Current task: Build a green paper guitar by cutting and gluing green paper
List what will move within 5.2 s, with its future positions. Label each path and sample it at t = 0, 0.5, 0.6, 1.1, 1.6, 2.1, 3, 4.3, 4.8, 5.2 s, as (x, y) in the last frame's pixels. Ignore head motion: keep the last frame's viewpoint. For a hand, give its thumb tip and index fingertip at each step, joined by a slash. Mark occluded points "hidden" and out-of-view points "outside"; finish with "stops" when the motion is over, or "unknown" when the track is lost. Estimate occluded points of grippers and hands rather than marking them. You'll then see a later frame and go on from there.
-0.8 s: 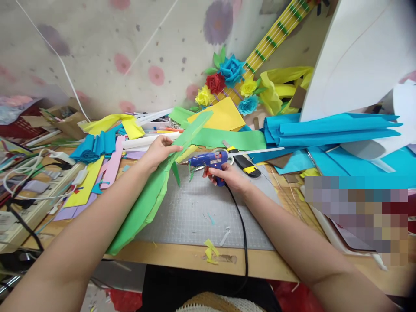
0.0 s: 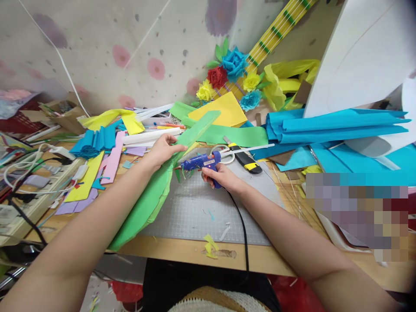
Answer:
green paper guitar: (153, 191) (154, 191) (154, 191) (155, 191) (155, 190) (156, 191) (152, 195) (154, 194) (151, 199) (151, 199)
blue hot glue gun: (205, 163) (205, 162) (205, 162) (207, 160) (210, 156) (212, 155) (225, 147) stops
left hand: (187, 148)/(176, 141) (188, 149)/(177, 142) (188, 149)/(177, 142) (189, 150)/(178, 143) (189, 150)/(178, 142) (188, 150)/(177, 144) (171, 148)/(170, 153) (169, 145)/(173, 150) (182, 166)/(176, 158) (190, 167)/(179, 154)
right hand: (201, 168)/(205, 178) (200, 167)/(206, 176) (201, 167)/(206, 176) (201, 165)/(208, 175) (203, 162)/(210, 173) (204, 163)/(212, 171) (221, 149)/(220, 159) stops

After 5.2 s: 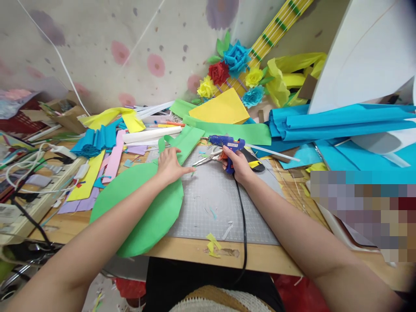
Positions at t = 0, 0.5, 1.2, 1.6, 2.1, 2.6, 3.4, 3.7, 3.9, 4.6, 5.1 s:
green paper guitar: (152, 198) (153, 193) (153, 198) (152, 200) (152, 199) (152, 199) (151, 199) (151, 199) (150, 199) (151, 197) (139, 193)
left hand: (191, 166)/(180, 153) (173, 143)/(169, 155) (179, 170)/(187, 165) (172, 178)/(183, 170) (175, 175)/(188, 165) (173, 178)/(188, 170) (173, 179)/(186, 167) (172, 179)/(182, 166) (172, 173)/(177, 159) (186, 167)/(183, 159) (184, 184)/(180, 181)

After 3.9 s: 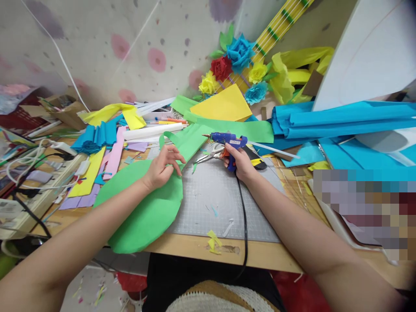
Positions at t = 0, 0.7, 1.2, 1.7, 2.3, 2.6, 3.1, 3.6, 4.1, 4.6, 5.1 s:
green paper guitar: (151, 196) (152, 193) (140, 189) (139, 188) (152, 190) (153, 191) (156, 191) (157, 183) (153, 177) (152, 176) (157, 174)
blue hot glue gun: (229, 141) (230, 142) (229, 143) (231, 143) (248, 132) (272, 140) (270, 148) (273, 149) stops
white-handled scissors: (213, 155) (213, 155) (213, 155) (213, 155) (213, 155) (213, 155) (213, 155) (213, 155) (208, 153) (206, 155) (195, 164)
left hand: (173, 169)/(178, 156) (188, 164)/(184, 156) (185, 181)/(181, 178) (189, 174)/(180, 168) (173, 143)/(170, 148) (191, 160)/(177, 142) (191, 160)/(181, 141) (177, 142)/(160, 126) (157, 127)/(134, 119) (139, 127)/(114, 125) (142, 128)/(120, 124)
right hand: (226, 144)/(225, 152) (226, 144)/(226, 151) (225, 145)/(225, 152) (226, 145)/(227, 152) (238, 137)/(240, 144) (260, 147)/(264, 147) (262, 156)/(269, 152) (256, 169)/(262, 171) (224, 150)/(216, 148) (207, 158)/(213, 160) (191, 176)/(201, 175)

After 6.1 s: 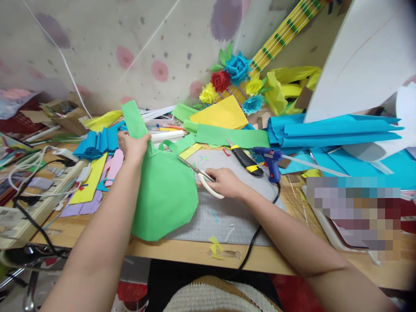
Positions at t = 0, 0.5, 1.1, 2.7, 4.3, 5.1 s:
green paper guitar: (161, 182) (162, 181) (167, 180) (167, 179) (146, 153) (175, 162)
white-handled scissors: (202, 176) (206, 174) (204, 174) (206, 174) (212, 165) (213, 172)
left hand: (149, 136)/(128, 132) (152, 136)/(132, 129) (161, 134)/(141, 122) (164, 134)/(142, 123) (121, 113)/(97, 113) unknown
right hand: (196, 183)/(206, 184) (202, 179)/(210, 181) (199, 179)/(208, 177) (200, 180)/(209, 179) (215, 169)/(217, 163) (217, 150)/(215, 148)

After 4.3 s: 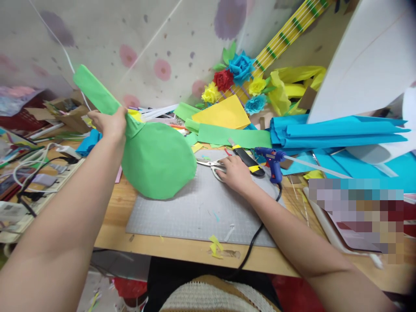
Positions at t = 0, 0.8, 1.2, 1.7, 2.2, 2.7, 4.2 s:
green paper guitar: (148, 152) (176, 161) (185, 172) (188, 169) (176, 136) (188, 148) (190, 168)
right hand: (216, 169)/(218, 162) (219, 150)/(216, 147) (224, 157)/(219, 155) (223, 147)/(220, 146) (220, 132)/(215, 129) (200, 149)/(210, 141) (262, 163)/(270, 162)

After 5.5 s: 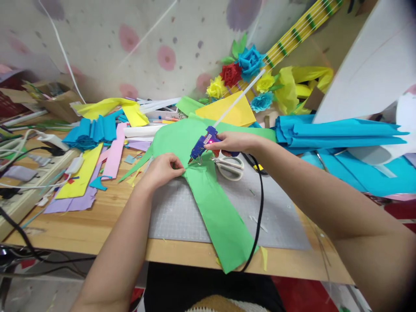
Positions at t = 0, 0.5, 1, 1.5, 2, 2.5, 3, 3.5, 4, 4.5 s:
blue hot glue gun: (207, 142) (198, 142) (194, 142) (198, 141) (208, 138) (216, 135) (224, 132) (223, 135) stops
left hand: (184, 170)/(181, 171) (183, 171)/(178, 171) (175, 169)/(172, 169) (168, 152)/(168, 158) (163, 147)/(164, 151) (159, 145)/(161, 152) (165, 148)/(164, 146) (164, 144)/(164, 156) (169, 147)/(166, 153) (163, 146)/(163, 143)
right hand: (202, 150)/(217, 152) (195, 151)/(210, 150) (189, 151)/(206, 151) (194, 148)/(210, 149) (204, 146)/(220, 146) (211, 145)/(227, 143) (221, 141)/(235, 141) (219, 143)/(233, 146) (221, 144)/(236, 145) (223, 143)/(238, 144)

